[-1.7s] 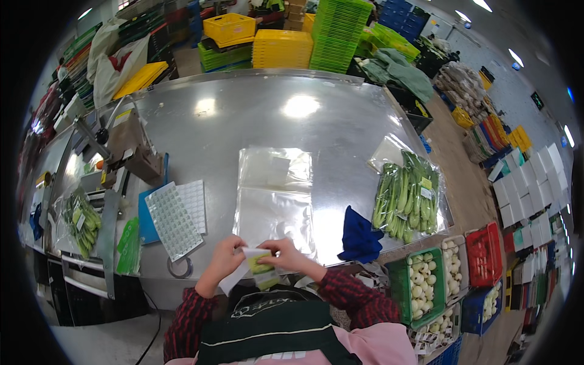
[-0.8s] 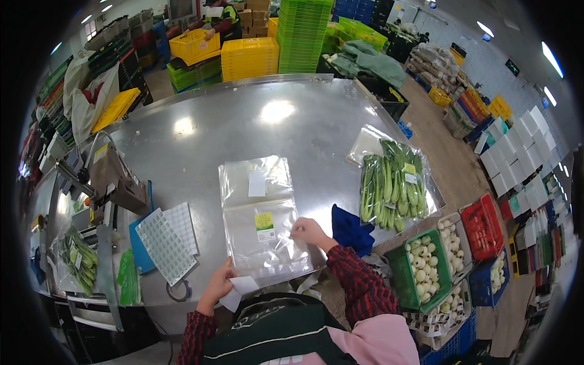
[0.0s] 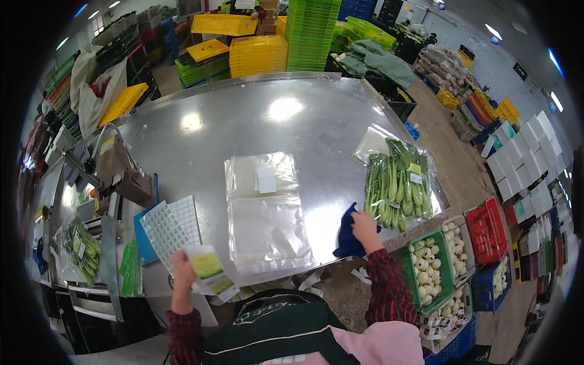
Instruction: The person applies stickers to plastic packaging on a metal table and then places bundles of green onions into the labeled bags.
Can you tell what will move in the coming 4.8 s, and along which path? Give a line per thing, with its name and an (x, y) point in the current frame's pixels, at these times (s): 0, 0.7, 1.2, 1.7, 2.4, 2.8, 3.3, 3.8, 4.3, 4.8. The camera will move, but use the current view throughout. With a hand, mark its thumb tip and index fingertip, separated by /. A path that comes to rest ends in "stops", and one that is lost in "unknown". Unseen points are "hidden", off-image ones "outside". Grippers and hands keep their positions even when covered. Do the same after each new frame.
strip of green labels on white backing: (210, 271) (260, 294) (258, 282) (240, 278) (250, 268) (249, 272) (252, 295) (248, 278) (246, 282) (242, 275)
clear bag with green label: (266, 230) (266, 230) (266, 229) (268, 229) (262, 179) (262, 179) (262, 179) hidden hidden hidden
clear bag with green label: hidden hidden hidden hidden (266, 232) (266, 232) (272, 232) (269, 198) (265, 178) (265, 178)
left hand: (199, 253)/(203, 251) (258, 290)/(255, 283) (248, 271)/(248, 267) (239, 269)/(242, 266) (242, 251)/(242, 253) (252, 263)/(251, 250) (251, 290)/(253, 287) (245, 272)/(248, 268) (241, 270)/(243, 266) (247, 250)/(251, 244)
right hand: (351, 226)/(353, 218) (282, 225)/(282, 204) (304, 211)/(305, 212) (301, 214)/(304, 216) (266, 227)/(269, 219) (265, 232)/(265, 233) (303, 238)/(305, 234) (300, 177)/(304, 181) (280, 224)/(285, 214) (261, 248)/(260, 244)

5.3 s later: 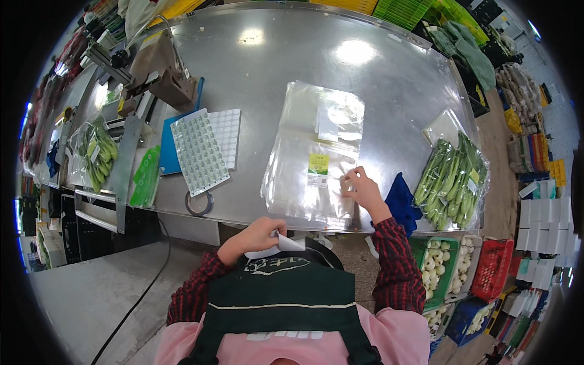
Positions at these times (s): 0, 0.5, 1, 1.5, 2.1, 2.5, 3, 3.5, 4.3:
strip of green labels on white backing: (283, 245) (290, 224) (285, 225) (282, 206) (292, 226) (291, 245) (294, 200) (306, 195) (310, 195)
stack of clear plastic bags: (443, 128) (443, 128) (443, 128) (443, 128) (443, 128) (443, 128) (443, 128) (443, 128) (456, 128)
clear bag with green label: (312, 179) (319, 147) (324, 115) (324, 115) (324, 115) (324, 115) hidden hidden hidden
clear bag with green label: hidden hidden (310, 179) (310, 179) (310, 179) (308, 180) (323, 121) (327, 113) (327, 113)
left hand: (281, 241)/(282, 235) (288, 217)/(294, 213) (283, 210)/(287, 209) (278, 194)/(281, 191) (284, 231)/(284, 225) (285, 243)/(286, 237) (301, 183)/(307, 179) (298, 167)/(301, 166) (304, 175)/(304, 175)
right hand: (344, 194)/(348, 178) (363, 139)/(362, 146) (339, 158)/(342, 156) (314, 177)/(318, 162) (323, 167)/(325, 160) (342, 186)/(346, 183) (364, 125)/(366, 132) (385, 122)/(393, 124) (429, 130)/(429, 131)

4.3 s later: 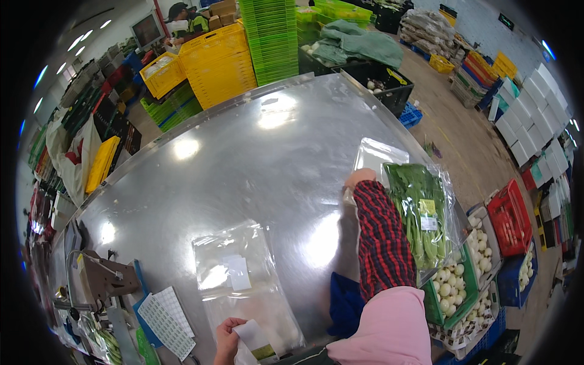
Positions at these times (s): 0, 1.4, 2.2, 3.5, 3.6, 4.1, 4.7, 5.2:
strip of green labels on white backing: (254, 341) outside hidden hidden outside outside outside outside
stack of clear plastic bags: (378, 161) (229, 359) (257, 353) (244, 337) stops
blue cloth: (345, 305) (345, 305) (345, 305) (362, 318) (341, 327) (341, 327) (345, 314) (327, 334)
left hand: (242, 325)/(244, 323) (205, 347)/(210, 344) (236, 354)/(236, 339) (203, 337)/(204, 331) (196, 350)/(198, 343) outside (169, 362)/(165, 358) outside
right hand: (352, 182)/(354, 181) (297, 327)/(304, 307) (287, 340)/(287, 322) (326, 308)/(336, 304) outside/(238, 347) outside (341, 311)/(353, 304) outside/(254, 363)

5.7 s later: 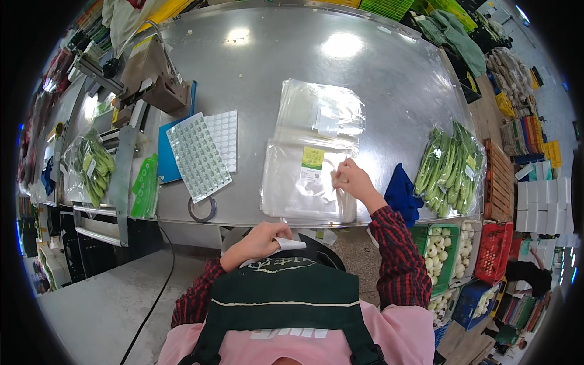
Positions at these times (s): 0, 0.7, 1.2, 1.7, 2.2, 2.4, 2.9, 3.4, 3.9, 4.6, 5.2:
strip of green labels on white backing: (287, 244) (271, 225) (273, 239) (281, 213) (279, 243) (275, 239) (271, 216) (290, 219) (278, 238) (287, 218) (280, 240)
clear bag with green label: (309, 178) (321, 110) (321, 110) hidden hidden hidden hidden hidden hidden hidden hidden
clear bag with green label: hidden (310, 174) (309, 178) (321, 111) (321, 111) (321, 111) hidden hidden hidden hidden hidden
clear bag with green label: hidden hidden hidden (312, 181) (312, 181) (310, 178) (321, 111) (321, 111) (321, 111) hidden hidden
left hand: (282, 241)/(286, 237) (290, 201)/(298, 183) (276, 233)/(276, 227) (276, 201)/(278, 195) (281, 229)/(280, 225) (277, 234)/(277, 230) (259, 208)/(264, 204) (285, 198)/(288, 193) (276, 234)/(277, 229) (278, 214)/(282, 209) (279, 231)/(279, 226)
right hand: (336, 185)/(338, 169) (304, 202)/(306, 195) (336, 190)/(337, 175) (348, 158)/(348, 147) (317, 176)/(319, 162) (334, 190)/(337, 180) (384, 149)/(389, 146) (317, 214)/(316, 198) (309, 175)/(313, 157) (362, 144)/(362, 139) (317, 178)/(321, 159)

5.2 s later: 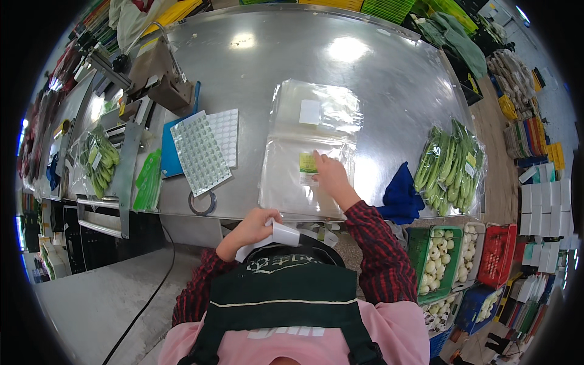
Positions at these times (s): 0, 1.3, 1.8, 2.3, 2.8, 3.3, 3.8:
strip of green labels on white backing: (277, 236) (282, 204) (264, 234) (280, 213) (287, 214) (272, 237) (276, 209)
clear bag with green label: hidden (339, 178) (304, 175) (314, 110) (314, 110) (314, 110) hidden
clear bag with green label: hidden hidden hidden (305, 179) (305, 179) (304, 173) (323, 107)
left hand: (276, 226)/(276, 221) (286, 187)/(291, 170) (264, 229)/(265, 224) (274, 206)/(276, 201) (272, 218)/(275, 213) (273, 230)/(277, 225) (280, 191)/(282, 181)
right hand: (314, 174)/(317, 155) (308, 181)/(314, 179) (326, 190)/(330, 169) (358, 141)/(358, 134) (312, 169)/(314, 165) (328, 184)/(332, 181) (292, 200)/(294, 189)

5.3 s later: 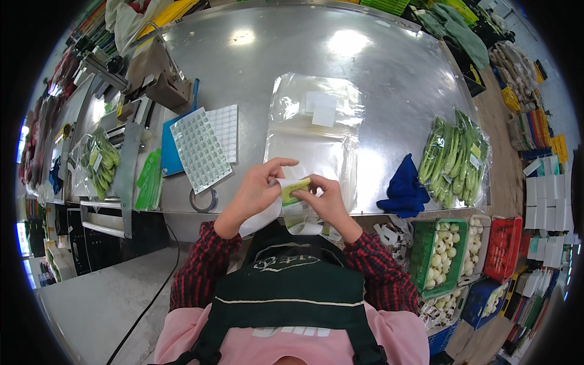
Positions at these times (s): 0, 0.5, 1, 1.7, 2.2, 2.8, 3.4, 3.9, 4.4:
strip of green labels on white backing: (272, 205) (264, 226) (234, 259) (249, 228) (274, 211) (291, 208) (274, 235) (162, 214) (128, 220)
clear bag with green label: (311, 166) (311, 166) (310, 154) (307, 103) (307, 103) (307, 103) (307, 103) hidden hidden
clear bag with green label: hidden hidden hidden (296, 174) (296, 174) (296, 174) (306, 169) (305, 106) (305, 106)
left hand: (283, 182)/(289, 162) (256, 225)/(251, 220) (233, 266)/(223, 266) (213, 181)/(211, 180) (254, 190)/(252, 176) (281, 197)/(294, 183) (269, 230)/(272, 225) (128, 203)/(137, 197) (104, 204)/(112, 211)
right hand: (296, 195)/(300, 190) (320, 173)/(325, 154) (350, 149)/(349, 152) (272, 236)/(267, 248) (314, 215)/(308, 218) (321, 203)/(315, 185) (320, 167)/(327, 149) (231, 168)/(229, 159) (135, 151)/(140, 152)

